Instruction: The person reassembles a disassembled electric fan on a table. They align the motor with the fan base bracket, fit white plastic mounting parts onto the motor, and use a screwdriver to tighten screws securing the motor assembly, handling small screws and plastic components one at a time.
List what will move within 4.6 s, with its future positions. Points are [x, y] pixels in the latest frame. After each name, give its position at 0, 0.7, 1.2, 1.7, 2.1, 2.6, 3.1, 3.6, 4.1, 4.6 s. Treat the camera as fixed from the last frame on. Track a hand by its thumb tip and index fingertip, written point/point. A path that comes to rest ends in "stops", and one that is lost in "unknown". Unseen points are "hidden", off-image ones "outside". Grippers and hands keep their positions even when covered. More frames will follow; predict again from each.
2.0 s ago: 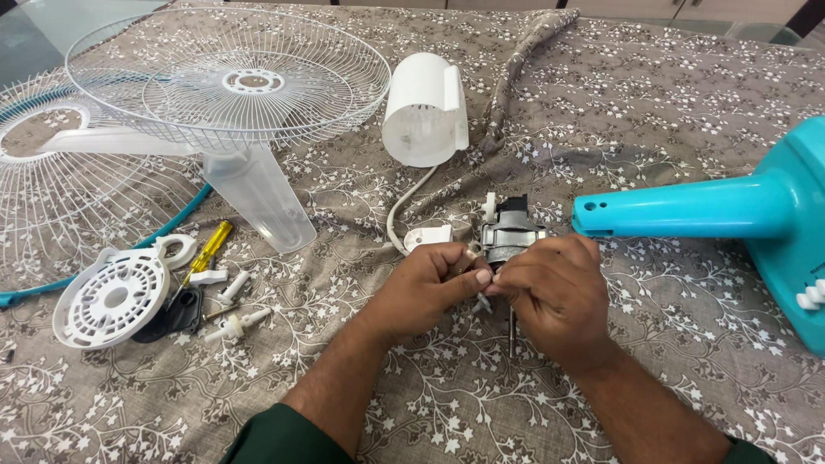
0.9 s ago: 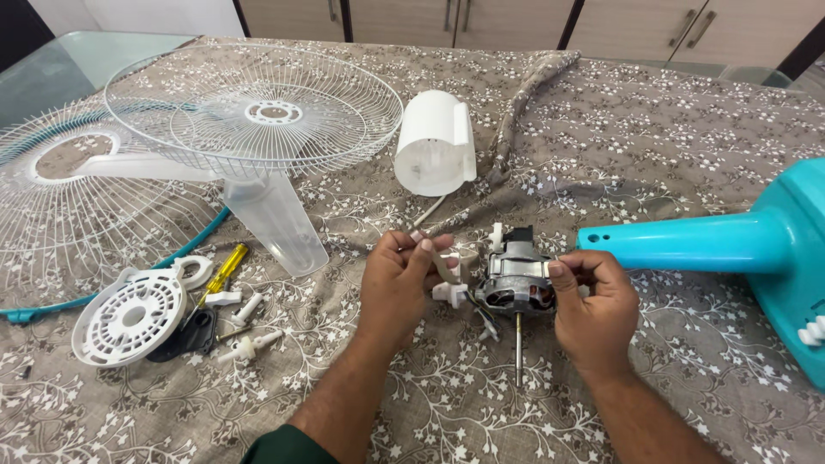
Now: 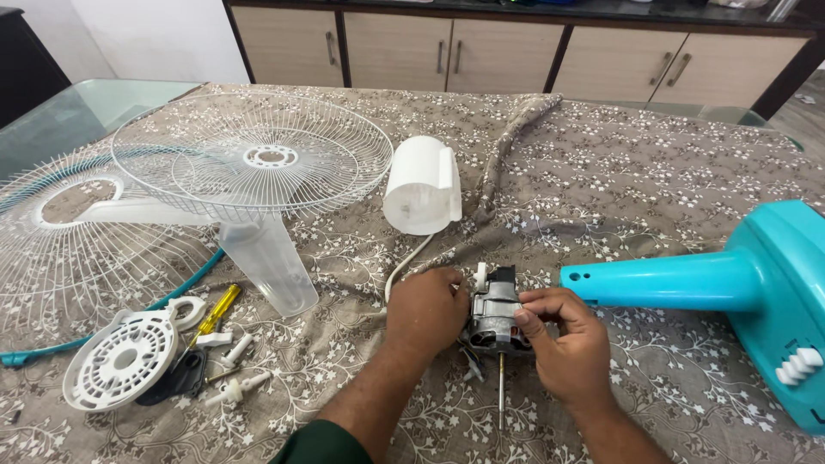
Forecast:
grey metal fan motor: [498, 316] [500, 315] [503, 323] [499, 322] [496, 324] [486, 323] [490, 316] [491, 314] [489, 322] [493, 333]
white plastic mounting bracket: hidden hidden [473, 380] [461, 401] [459, 403] stops
left hand: [463, 289]/[459, 285] [471, 298]/[475, 286] [469, 325]/[460, 326] [460, 320]/[462, 324] [456, 317]/[459, 322] [451, 321]/[441, 320] [464, 318]/[470, 320] [470, 322]/[472, 329] [452, 300]/[463, 307] [438, 295]/[442, 297]
right hand: [518, 314]/[526, 312] [521, 313]/[526, 310] [532, 306]/[534, 301] [529, 304]/[532, 300] [518, 283]/[522, 284] [474, 315]/[484, 309] [478, 320]/[505, 301] [476, 327]/[503, 309] [471, 355]/[464, 330] [501, 305]/[507, 299]

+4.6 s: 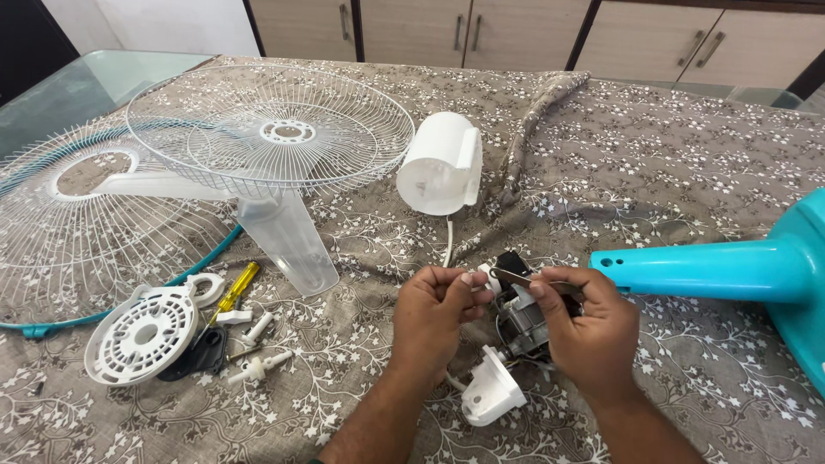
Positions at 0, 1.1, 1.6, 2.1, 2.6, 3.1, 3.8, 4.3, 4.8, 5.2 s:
grey metal fan motor: [525, 314] [523, 301] [517, 299] [519, 295] [522, 302] [522, 296] [529, 290] [516, 289] [517, 296] [511, 307]
white plastic mounting bracket: [491, 389] [491, 389] [491, 389] [491, 389] [491, 389] [498, 386] [530, 388] [542, 380] [540, 385] [537, 419]
left hand: [467, 275]/[470, 277] [475, 283]/[477, 277] [474, 286]/[478, 278] [479, 279]/[483, 272] [481, 284]/[483, 279] [478, 283]/[483, 277] [483, 283]/[482, 256] [478, 284]/[472, 261] [465, 289]/[463, 275] [454, 304]/[455, 292]
right hand: [535, 286]/[541, 280] [500, 327]/[504, 314] [482, 340]/[490, 327] [479, 341]/[493, 326] [494, 331]/[524, 268] [502, 329]/[520, 267] [514, 328]/[517, 269] [509, 323]/[501, 264] [535, 323]/[529, 267] [614, 304]/[621, 303]

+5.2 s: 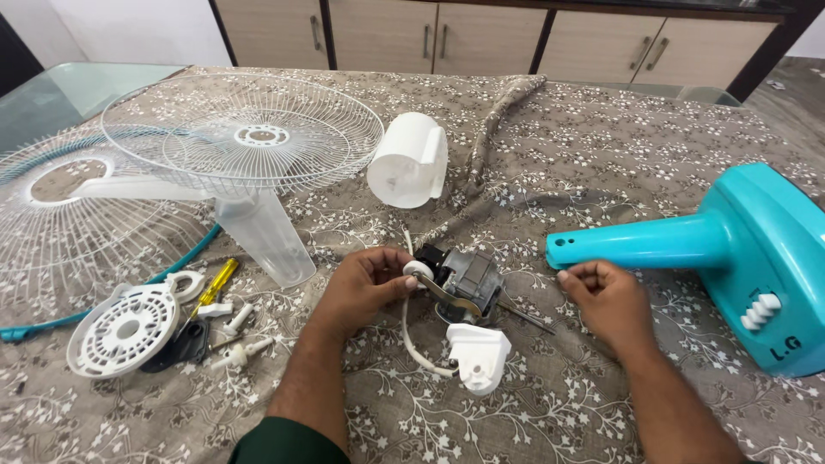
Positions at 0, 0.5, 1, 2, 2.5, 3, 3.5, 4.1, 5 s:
grey metal fan motor: [467, 281] [460, 286] [435, 297] [435, 288] [439, 284] [442, 281] [446, 281] [455, 276] [464, 275]
yellow-handled screwdriver: [217, 284] [217, 284] [217, 284] [217, 284] [221, 266] [227, 246] [403, 373] [397, 358] [397, 358]
left hand: [415, 281]/[417, 271] [410, 296]/[406, 283] [403, 307]/[398, 290] [381, 304]/[380, 280] [223, 280]/[223, 271] [236, 262]/[220, 231] [402, 339]/[397, 324] [417, 289]/[421, 264] [419, 295]/[415, 273]
right hand: [561, 277]/[569, 276] [554, 271]/[560, 270] [413, 321]/[411, 271] [412, 315]/[420, 280] [415, 312]/[421, 277] [419, 307]/[423, 272] [422, 300]/[426, 267] [426, 293]/[432, 263] [458, 320]/[454, 240]

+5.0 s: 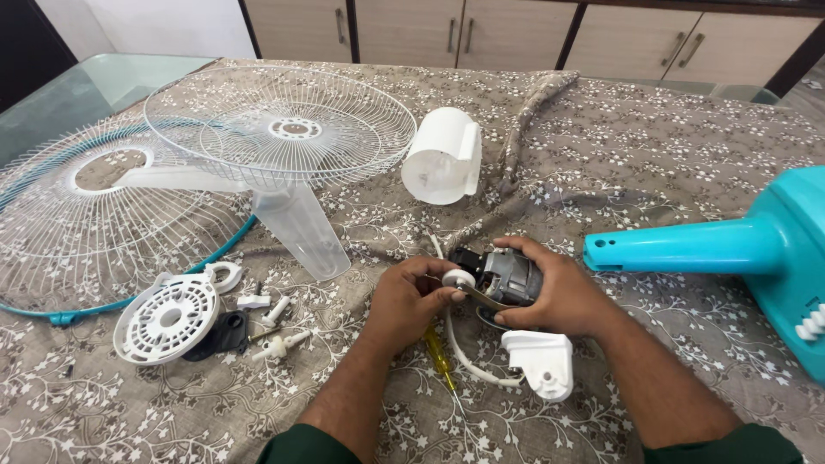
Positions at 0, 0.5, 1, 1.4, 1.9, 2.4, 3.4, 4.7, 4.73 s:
grey metal fan motor: [508, 277] [495, 251] [488, 254] [501, 258] stops
white plastic mounting bracket: [540, 361] [536, 323] [543, 324] [561, 312] stops
yellow-handled screwdriver: [440, 357] [440, 357] [440, 357] [446, 355] [546, 323] [528, 333] [500, 355] [482, 356] [482, 356]
right hand: [503, 323]/[497, 241] [501, 299]/[474, 210] [500, 278]/[513, 251] [446, 385]/[445, 336] [524, 345]/[527, 331] [524, 347]/[524, 327] [508, 351]/[490, 344] [492, 338]/[468, 353] [492, 337]/[468, 352]

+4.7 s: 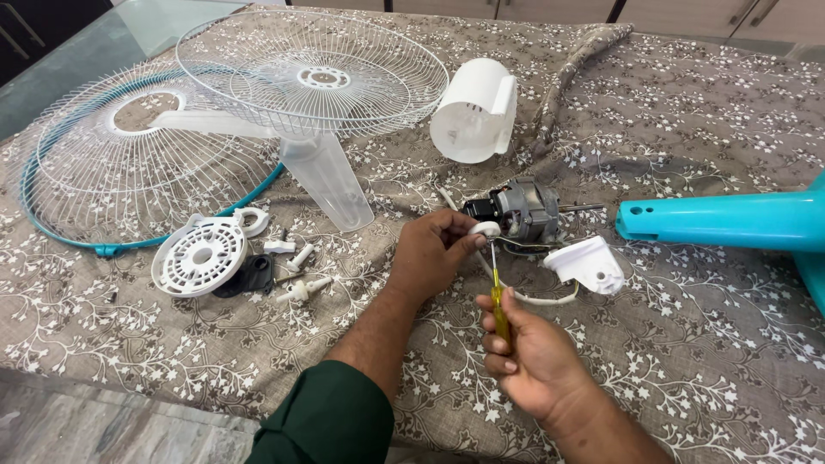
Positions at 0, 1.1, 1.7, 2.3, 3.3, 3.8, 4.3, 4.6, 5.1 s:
yellow-handled screwdriver: [499, 311] [507, 300] [503, 294] [506, 291] [509, 294] [505, 291] [506, 293] [508, 297] [505, 289]
right hand: [511, 293]/[486, 305] [519, 283]/[493, 298] [513, 283]/[496, 301] [518, 276]/[496, 297] [510, 280]/[504, 292] [519, 277]/[494, 296] [518, 282]/[495, 298] [514, 274]/[500, 293] [516, 273]/[491, 290]

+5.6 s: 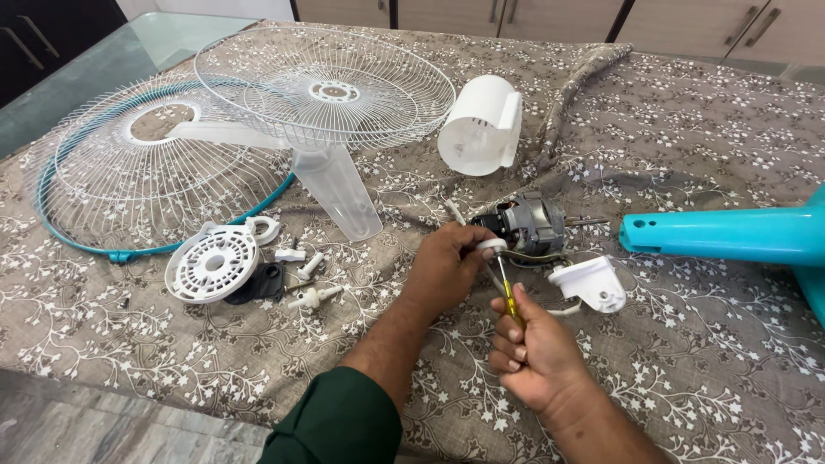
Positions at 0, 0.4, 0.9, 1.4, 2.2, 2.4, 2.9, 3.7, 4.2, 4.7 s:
white plastic mounting bracket: [590, 282] [590, 282] [590, 282] [590, 282] [590, 282] [590, 282] [590, 282] [590, 282] [576, 251] [574, 248]
yellow-handled screwdriver: [511, 300] [514, 308] [513, 309] [515, 310] [516, 315] [511, 315] [502, 299] [632, 230] [613, 248] [608, 259]
left hand: [494, 252]/[494, 237] [490, 248]/[492, 235] [490, 250]/[489, 236] [492, 251]/[492, 238] [492, 251]/[492, 238] [490, 249]/[491, 236] [489, 250]/[493, 237] [464, 230]/[450, 224] [490, 242]/[486, 220] [497, 248]/[507, 237]
right hand: [521, 285]/[498, 303] [521, 289]/[505, 307] [517, 286]/[506, 302] [513, 288]/[510, 301] [520, 284]/[505, 300] [516, 287]/[501, 302] [517, 287]/[496, 303] [609, 222]/[621, 232] [589, 244]/[598, 258] [582, 252]/[593, 267]

